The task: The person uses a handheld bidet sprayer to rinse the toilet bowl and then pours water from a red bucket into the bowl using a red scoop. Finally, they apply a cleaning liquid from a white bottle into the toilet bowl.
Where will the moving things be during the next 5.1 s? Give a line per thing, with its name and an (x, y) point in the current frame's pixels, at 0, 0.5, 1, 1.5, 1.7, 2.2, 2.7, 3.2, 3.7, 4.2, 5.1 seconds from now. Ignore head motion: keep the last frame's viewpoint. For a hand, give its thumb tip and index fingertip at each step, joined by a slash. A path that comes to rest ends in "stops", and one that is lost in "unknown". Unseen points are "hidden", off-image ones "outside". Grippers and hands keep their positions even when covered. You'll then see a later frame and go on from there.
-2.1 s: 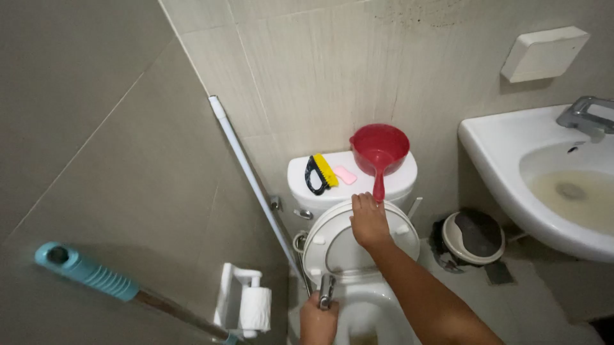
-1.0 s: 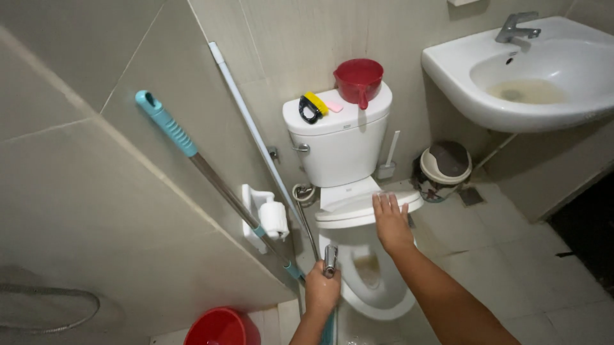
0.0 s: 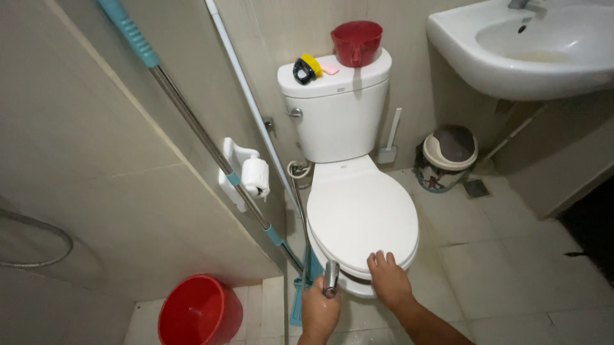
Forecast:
chrome handheld bidet sprayer: (331, 278) (336, 294) (334, 300) (314, 314) (303, 333) (283, 340) (291, 344) outside outside outside outside
left hand: (334, 287)/(332, 286) (339, 307)/(334, 303) (336, 313)/(332, 310) (317, 333)/(314, 333) (310, 340)/(308, 334) outside/(295, 342) outside outside outside outside outside
right hand: (380, 280)/(376, 256) (388, 309)/(375, 278) (362, 306)/(365, 294) (312, 328)/(319, 304) (282, 344)/(290, 315) outside/(266, 316) outside/(275, 319) outside/(278, 325) outside/(309, 334) outside/(323, 331) outside

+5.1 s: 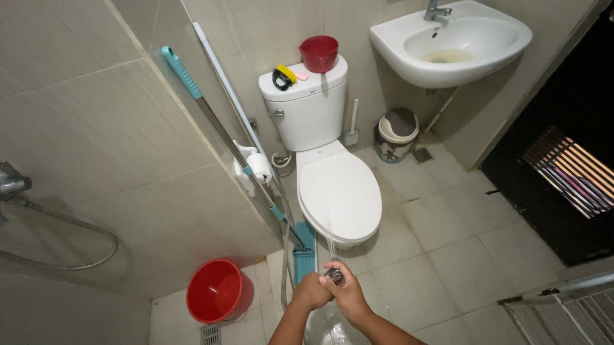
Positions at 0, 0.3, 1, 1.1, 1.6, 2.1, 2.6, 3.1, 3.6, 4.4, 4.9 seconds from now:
chrome handheld bidet sprayer: (335, 275) (347, 279) (365, 263) (359, 257) (340, 237) (338, 228) (313, 223) (315, 206) (340, 180) (333, 181) (363, 181)
left hand: (335, 292)/(328, 288) (345, 298)/(341, 295) (366, 275)/(360, 275) (361, 270)/(357, 269) (342, 249)/(338, 250) (341, 248)/(340, 244) (321, 243)/(320, 240) (322, 222)/(322, 224) (347, 196)/(344, 196) (342, 198)/(338, 200) (371, 201)/(369, 196)
right hand: (321, 279)/(323, 268) (334, 282)/(336, 270) (352, 268)/(355, 253) (346, 263)/(347, 248) (328, 243)/(329, 231) (325, 233)/(326, 222) (301, 233)/(302, 220) (305, 217)/(305, 206) (333, 189)/(332, 179) (328, 189)/(326, 179) (357, 187)/(355, 179)

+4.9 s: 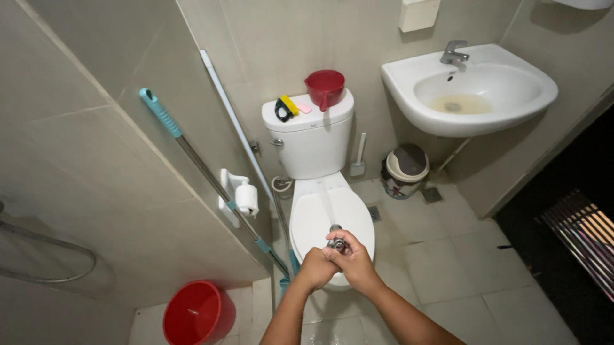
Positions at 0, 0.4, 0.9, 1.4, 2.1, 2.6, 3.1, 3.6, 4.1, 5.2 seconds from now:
chrome handheld bidet sprayer: (337, 241) (356, 239) (359, 230) (343, 236) (315, 239) (343, 235) (357, 231) (368, 230) (361, 236) (355, 236)
left hand: (343, 265)/(343, 257) (359, 263)/(359, 257) (360, 250)/(358, 247) (345, 256)/(344, 253) (324, 258)/(324, 253) (347, 256)/(346, 252) (360, 250)/(357, 246) (369, 251)/(368, 247) (363, 260)/(362, 252) (359, 260)/(356, 255)
right hand: (326, 251)/(327, 240) (346, 248)/(348, 236) (349, 241)/(351, 228) (333, 248)/(336, 234) (306, 251)/(306, 238) (334, 246)/(335, 233) (348, 241)/(350, 228) (357, 239)/(360, 229) (351, 243)/(354, 233) (344, 243)/(346, 234)

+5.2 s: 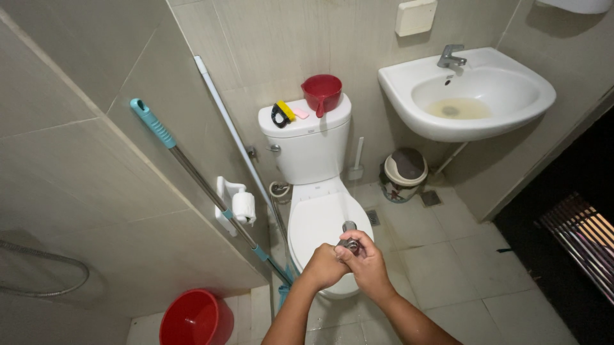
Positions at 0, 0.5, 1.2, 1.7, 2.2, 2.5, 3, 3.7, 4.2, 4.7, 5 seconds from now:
chrome handheld bidet sprayer: (349, 241) (330, 251) (315, 270) (313, 265) (307, 262) (309, 264) (312, 276) (314, 291) (319, 267) (318, 228) (315, 214)
white toilet lid and seat: (330, 235) (330, 235) (330, 235) (330, 235) (330, 235) (330, 235) (333, 239) (336, 238) (339, 222) (334, 189) (331, 174)
left hand: (353, 266)/(351, 261) (338, 277)/(337, 266) (325, 284)/(321, 280) (321, 271)/(319, 268) (317, 260)/(313, 270) (319, 261)/(316, 270) (321, 271)/(317, 285) (322, 284)/(318, 298) (327, 261)/(324, 274) (327, 223)/(324, 236) (323, 208)/(321, 221)
right hand: (339, 249)/(341, 240) (321, 260)/(322, 250) (314, 275)/(311, 251) (319, 262)/(318, 243) (332, 256)/(332, 249) (338, 264)/(339, 262) (346, 276)/(348, 274) (359, 285)/(361, 287) (365, 257)/(362, 258) (354, 192)/(349, 192) (347, 172)/(342, 172)

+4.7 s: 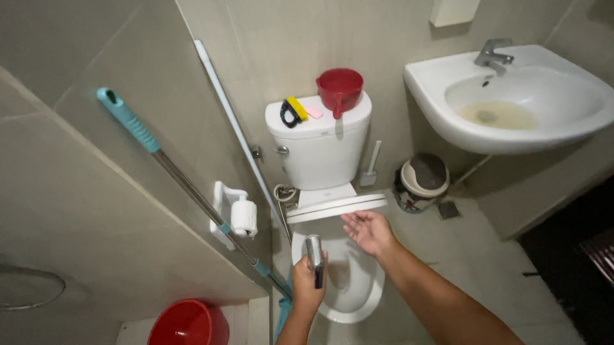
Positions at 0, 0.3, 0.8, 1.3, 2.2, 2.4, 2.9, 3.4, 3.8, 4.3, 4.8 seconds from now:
chrome handheld bidet sprayer: (315, 258) (312, 242) (301, 200) (290, 176) (305, 203) (317, 214) (336, 228) (332, 230) (322, 213) (324, 197) (306, 203)
white toilet lid and seat: (337, 207) (334, 191) (326, 171) (323, 160) (326, 166) stops
left hand: (325, 253)/(321, 267) (322, 235)/(318, 249) (309, 198)/(305, 208) (299, 173)/(293, 185) (316, 208)/(318, 209) (327, 225)/(324, 224) (347, 237)/(344, 236) (344, 241)/(341, 230) (331, 227)/(329, 220) (332, 210)/(327, 206) (313, 221)/(314, 209)
right hand: (360, 213)/(353, 213) (352, 190)/(347, 190) (341, 154)/(335, 151) (324, 126)/(330, 124) (313, 194)/(306, 196) (311, 227)/(307, 212) (325, 262)/(324, 231) (322, 266)/(320, 234) (310, 249)/(311, 221) (318, 221)/(329, 209) (307, 229)/(314, 204)

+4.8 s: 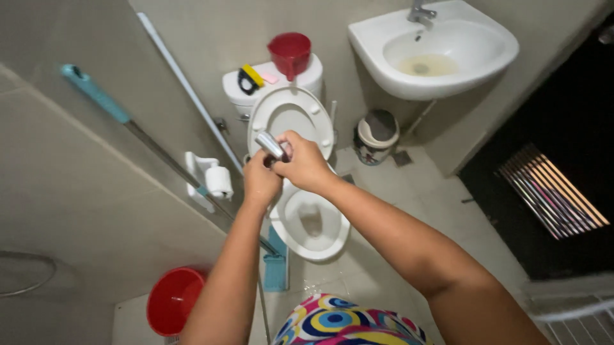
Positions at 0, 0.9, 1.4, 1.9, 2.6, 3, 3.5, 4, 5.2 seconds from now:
chrome handheld bidet sprayer: (272, 148) (250, 158) (251, 143) (238, 105) (229, 122) (229, 127) (224, 123) (224, 123) (209, 113)
left hand: (280, 164)/(279, 154) (240, 178)/(241, 172) (242, 169)/(243, 164) (235, 132)/(234, 130) (218, 146)/(209, 131) (220, 150)/(212, 139) (214, 144)/(209, 136) (213, 145)/(207, 137) (210, 138)/(200, 126)
right hand: (275, 166)/(277, 145) (252, 169)/(254, 150) (246, 143)/(253, 148) (231, 101)/(235, 104) (226, 126)/(224, 122) (230, 131)/(227, 127) (228, 130)/(221, 122) (223, 129)/(221, 122) (210, 120)/(209, 107)

